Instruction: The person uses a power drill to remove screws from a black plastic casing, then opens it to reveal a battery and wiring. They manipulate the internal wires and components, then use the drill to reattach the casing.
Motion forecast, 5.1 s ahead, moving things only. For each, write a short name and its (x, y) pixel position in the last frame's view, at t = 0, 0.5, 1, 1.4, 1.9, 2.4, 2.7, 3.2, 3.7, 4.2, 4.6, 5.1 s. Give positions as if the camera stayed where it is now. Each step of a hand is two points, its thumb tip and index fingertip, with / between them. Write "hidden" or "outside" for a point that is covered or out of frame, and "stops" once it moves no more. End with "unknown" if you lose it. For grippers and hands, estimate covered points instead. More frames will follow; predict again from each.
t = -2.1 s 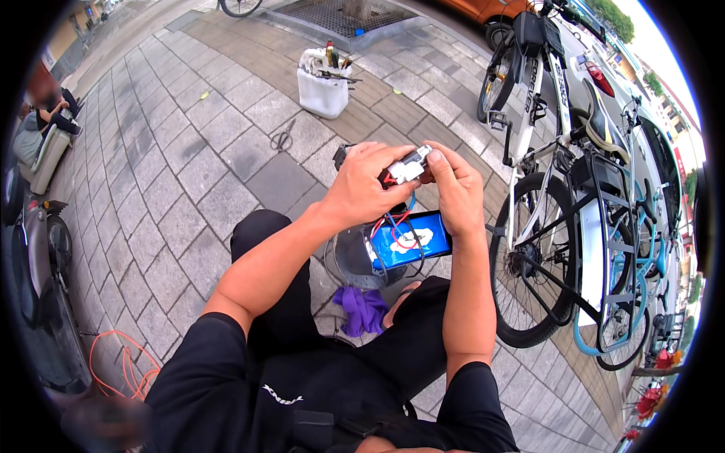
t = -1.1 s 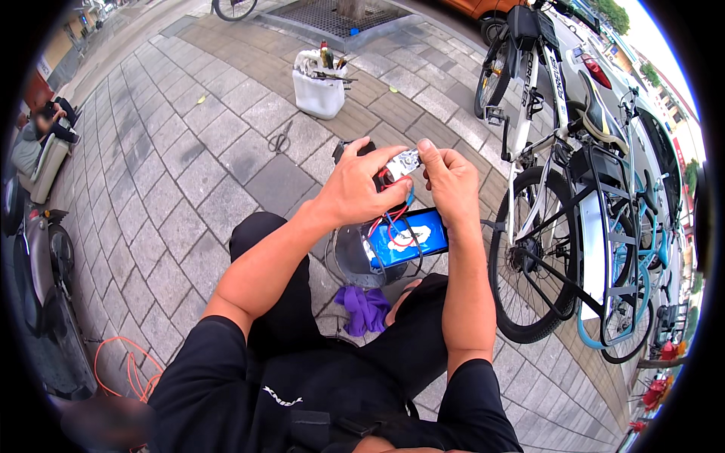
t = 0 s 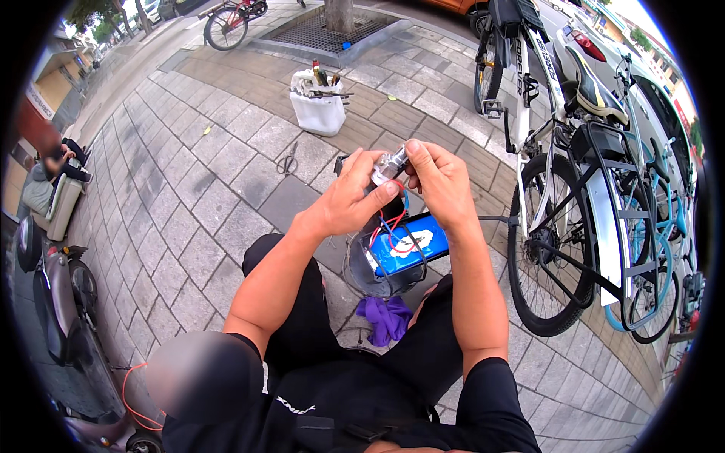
silver key lock cylinder with wires: (389, 166) (392, 166) (386, 158) (386, 160) (393, 164) (399, 165) (402, 167) (383, 155) (390, 158) (380, 159) (372, 154) (370, 155)
left hand: (392, 191)/(387, 159) (396, 190)/(396, 155) (389, 178)/(389, 151) (392, 180)/(388, 152) (397, 184)/(388, 152) (400, 185)/(390, 154) (405, 185)/(391, 154) (376, 154)/(392, 152) (380, 156)/(392, 144) (365, 143)/(392, 147) (360, 143)/(388, 153) (359, 142)/(388, 155)
right hand: (410, 144)/(399, 155) (408, 141)/(408, 160) (407, 153)/(400, 159) (401, 170)/(394, 167) (407, 168)/(401, 174) (412, 169)/(403, 165) (415, 167)/(402, 162) (398, 157)/(391, 158) (397, 167)/(388, 160) (393, 165)/(385, 153) (395, 165)/(386, 154) (400, 166)/(388, 157)

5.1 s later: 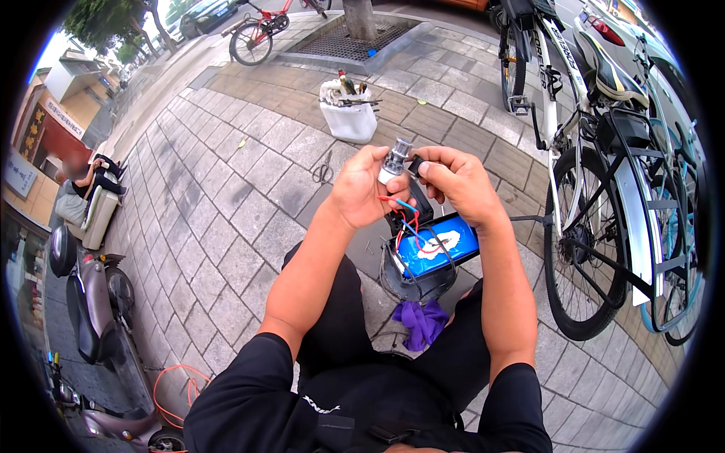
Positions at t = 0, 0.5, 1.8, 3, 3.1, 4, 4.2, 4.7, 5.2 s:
silver key lock cylinder with wires: (395, 160) (410, 166) (439, 163) (428, 164) (425, 163) stops
small black plastic sleeve: (416, 166) (444, 186) hidden (433, 162) (430, 162) stops
left hand: (383, 147)/(412, 159) (397, 148)/(424, 161) (430, 197)/(433, 163) (413, 176)/(420, 169) (410, 177)/(418, 171) stops
right hand: (424, 168)/(413, 160) (432, 150)/(420, 150) (456, 158)/(454, 143) (445, 160)/(437, 159) (440, 163)/(434, 160) unknown

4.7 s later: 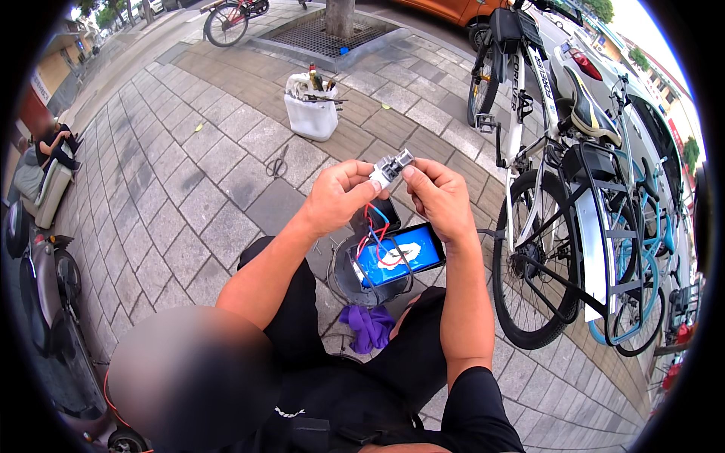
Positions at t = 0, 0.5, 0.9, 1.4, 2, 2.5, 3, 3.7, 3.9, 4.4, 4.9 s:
left hand: (375, 184)/(380, 175) (375, 184)/(380, 179) (374, 185)/(380, 177) (377, 185)/(378, 177) (377, 186)/(379, 176) (377, 184)/(378, 177) (378, 186)/(378, 174) (385, 195)/(377, 169) (384, 194)/(376, 169) (387, 195)/(378, 171) (375, 187)/(375, 169)

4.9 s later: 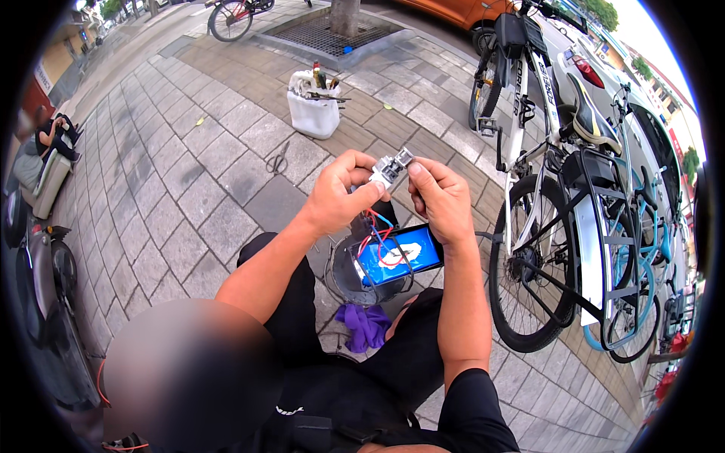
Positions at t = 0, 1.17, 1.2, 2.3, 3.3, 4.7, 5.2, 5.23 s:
small black plastic sleeve: (398, 168) (392, 169) (392, 169) (392, 173) hidden (424, 175) stops
right hand: (414, 166)/(404, 163) (410, 163)/(400, 170) (409, 163)/(400, 170) (407, 173)/(404, 171) (419, 171)/(409, 162) (422, 177)/(412, 158) (424, 190)/(416, 156) (424, 190)/(416, 156)

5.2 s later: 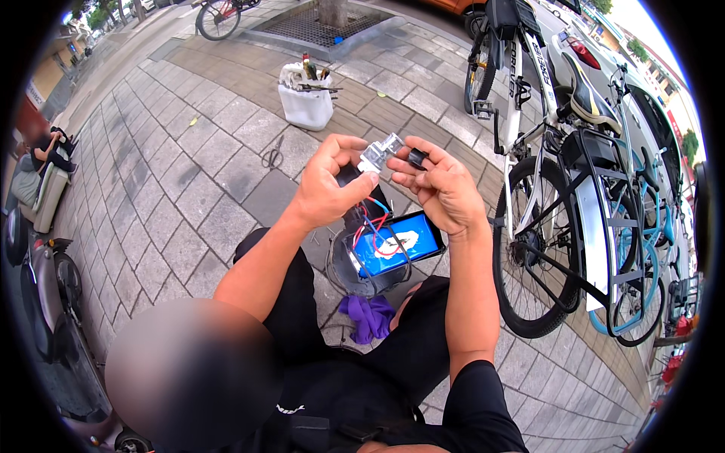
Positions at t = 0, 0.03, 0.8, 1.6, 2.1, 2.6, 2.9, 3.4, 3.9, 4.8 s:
silver key lock cylinder with wires: (379, 153) (380, 153) (378, 154) (376, 147) (376, 153) (380, 161) (379, 159) (378, 155) (394, 169) (391, 176)
small black plastic sleeve: (417, 157) (417, 158) (413, 158) (443, 154) (457, 282) hidden hidden hidden hidden hidden
left hand: (375, 179)/(366, 145) (374, 179)/(366, 145) (372, 180)/(364, 146) (376, 179)/(364, 140) (376, 166)/(367, 129) (379, 169)/(369, 132) (377, 175)/(362, 136) (384, 186)/(366, 145) (389, 193)/(382, 162) (374, 193)/(380, 166)
right hand: (418, 176)/(408, 142) (418, 177)/(408, 142) (416, 166)/(408, 142) (443, 159)/(437, 140) (457, 299)/(449, 263) (385, 288)/(393, 276) (383, 290)/(394, 280) (410, 293)/(420, 285) (439, 195)/(436, 188) (420, 170)/(410, 159)

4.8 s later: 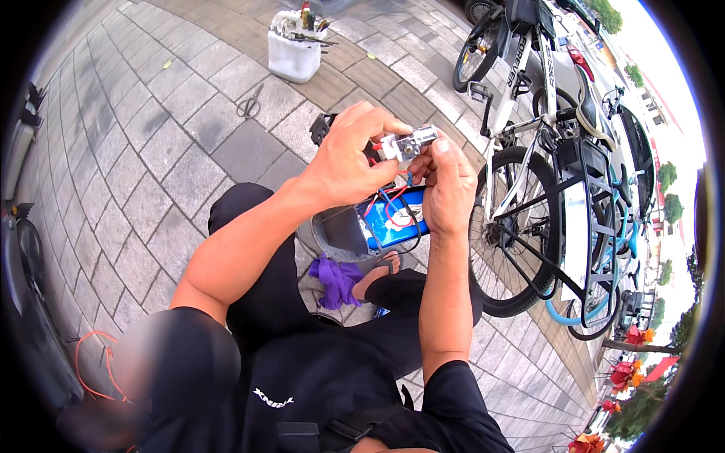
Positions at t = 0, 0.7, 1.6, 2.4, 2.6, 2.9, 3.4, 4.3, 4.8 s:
silver key lock cylinder with wires: (408, 144) (408, 146) (412, 142) (413, 143) (414, 135) (395, 110) (394, 108) (387, 103) (391, 117)
left hand: (387, 159)/(401, 132) (394, 161)/(399, 135) (404, 172)/(399, 138) (405, 172)/(400, 138) (407, 167)/(401, 130) (391, 140)/(384, 99) (393, 137)/(387, 98) (385, 129)/(387, 95) (388, 147)/(385, 110)
right hand: (439, 143)/(425, 129) (441, 141)/(422, 132) (443, 136)/(425, 133) (446, 138)/(429, 131) (450, 135)/(430, 130) (489, 137)/(466, 128) (475, 135)/(453, 132) (438, 131)/(421, 131) (430, 131)/(417, 132)

